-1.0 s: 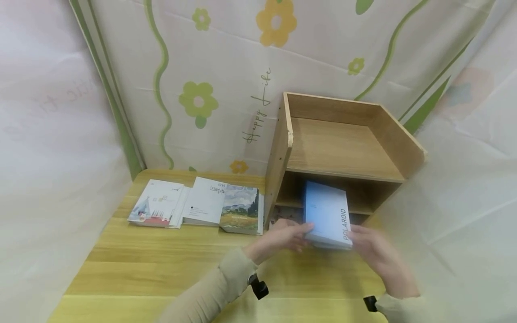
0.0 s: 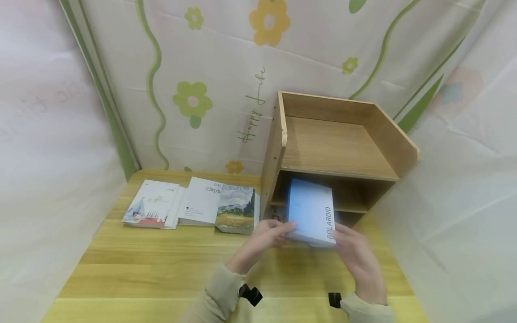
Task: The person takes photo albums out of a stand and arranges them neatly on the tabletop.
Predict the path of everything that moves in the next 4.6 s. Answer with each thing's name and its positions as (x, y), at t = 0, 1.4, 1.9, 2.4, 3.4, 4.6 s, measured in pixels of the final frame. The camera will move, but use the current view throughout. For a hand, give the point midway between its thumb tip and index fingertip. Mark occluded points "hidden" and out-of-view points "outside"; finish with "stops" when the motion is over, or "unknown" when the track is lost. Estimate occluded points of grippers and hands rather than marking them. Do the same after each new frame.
blue Polaroid photo album: (311, 212) (295, 226) (287, 233) (275, 242) (241, 249) (218, 252)
left hand: (293, 232) (275, 248) (265, 258) (252, 269) (218, 273) (195, 275)
right hand: (331, 231) (313, 247) (306, 254) (293, 264) (257, 270) (233, 272)

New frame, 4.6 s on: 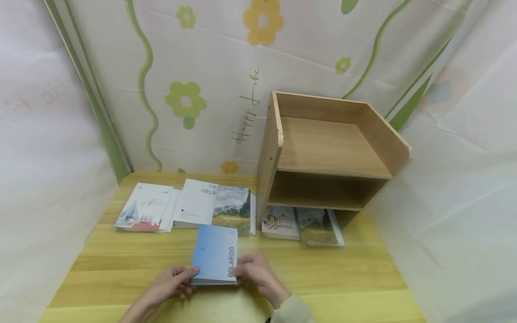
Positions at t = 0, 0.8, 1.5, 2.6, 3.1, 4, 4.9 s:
blue Polaroid photo album: (216, 254) (200, 255) (185, 258) (165, 259) (165, 258) (162, 259) (160, 258)
left hand: (192, 278) (178, 281) (162, 279) (136, 286) (138, 286) (138, 285) (134, 288)
right hand: (231, 273) (216, 276) (198, 274) (182, 275) (182, 277) (179, 278) (176, 279)

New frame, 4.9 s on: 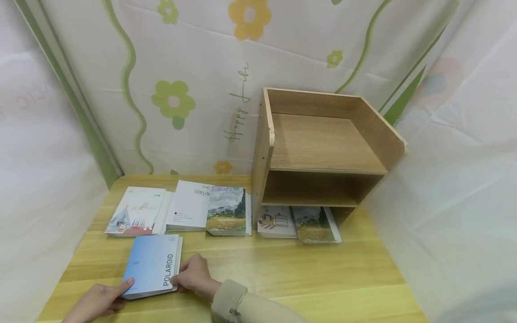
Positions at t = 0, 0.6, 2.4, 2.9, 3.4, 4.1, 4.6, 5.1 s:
blue Polaroid photo album: (153, 264) (151, 264) (136, 263) (131, 264) (128, 265) stops
right hand: (169, 286) (166, 289) (156, 281) (152, 279) (160, 269) (193, 251) (217, 251) (237, 251)

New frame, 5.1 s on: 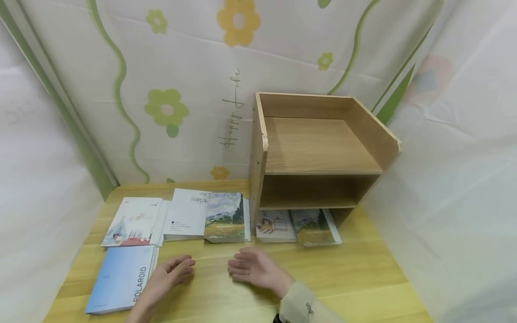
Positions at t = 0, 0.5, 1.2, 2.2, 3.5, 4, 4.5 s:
left hand: (188, 260) (208, 257) (224, 249) (252, 238) (264, 234) stops
right hand: (236, 257) (251, 252) (267, 247) (289, 241) (286, 239) (285, 245) (285, 246)

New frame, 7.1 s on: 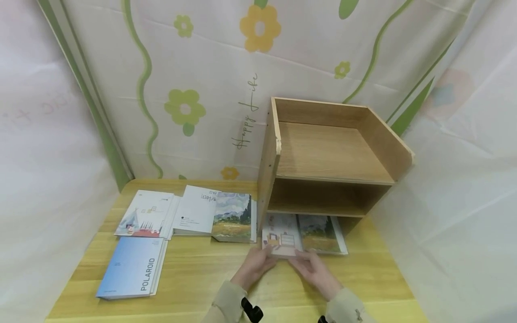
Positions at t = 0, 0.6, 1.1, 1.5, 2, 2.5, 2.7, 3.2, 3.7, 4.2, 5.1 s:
left hand: (273, 250) (275, 255) (273, 252) (274, 254) (272, 253) (273, 254) (273, 254) (272, 254) (272, 256) (272, 258) (272, 262)

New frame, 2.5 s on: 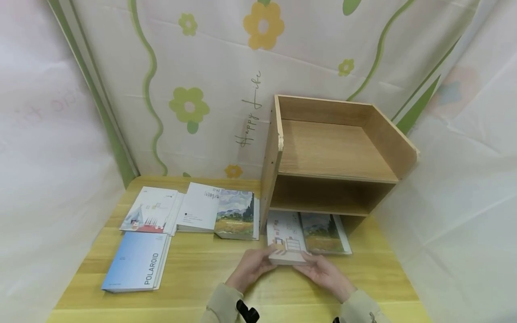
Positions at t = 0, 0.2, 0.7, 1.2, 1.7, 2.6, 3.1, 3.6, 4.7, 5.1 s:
left hand: (275, 252) (275, 251) (274, 252) (274, 254) (274, 256) (274, 259) (272, 259) (273, 259) (272, 262) (273, 263)
right hand: (301, 255) (301, 255) (301, 256) (301, 257) (301, 259) (301, 264) (300, 266) stops

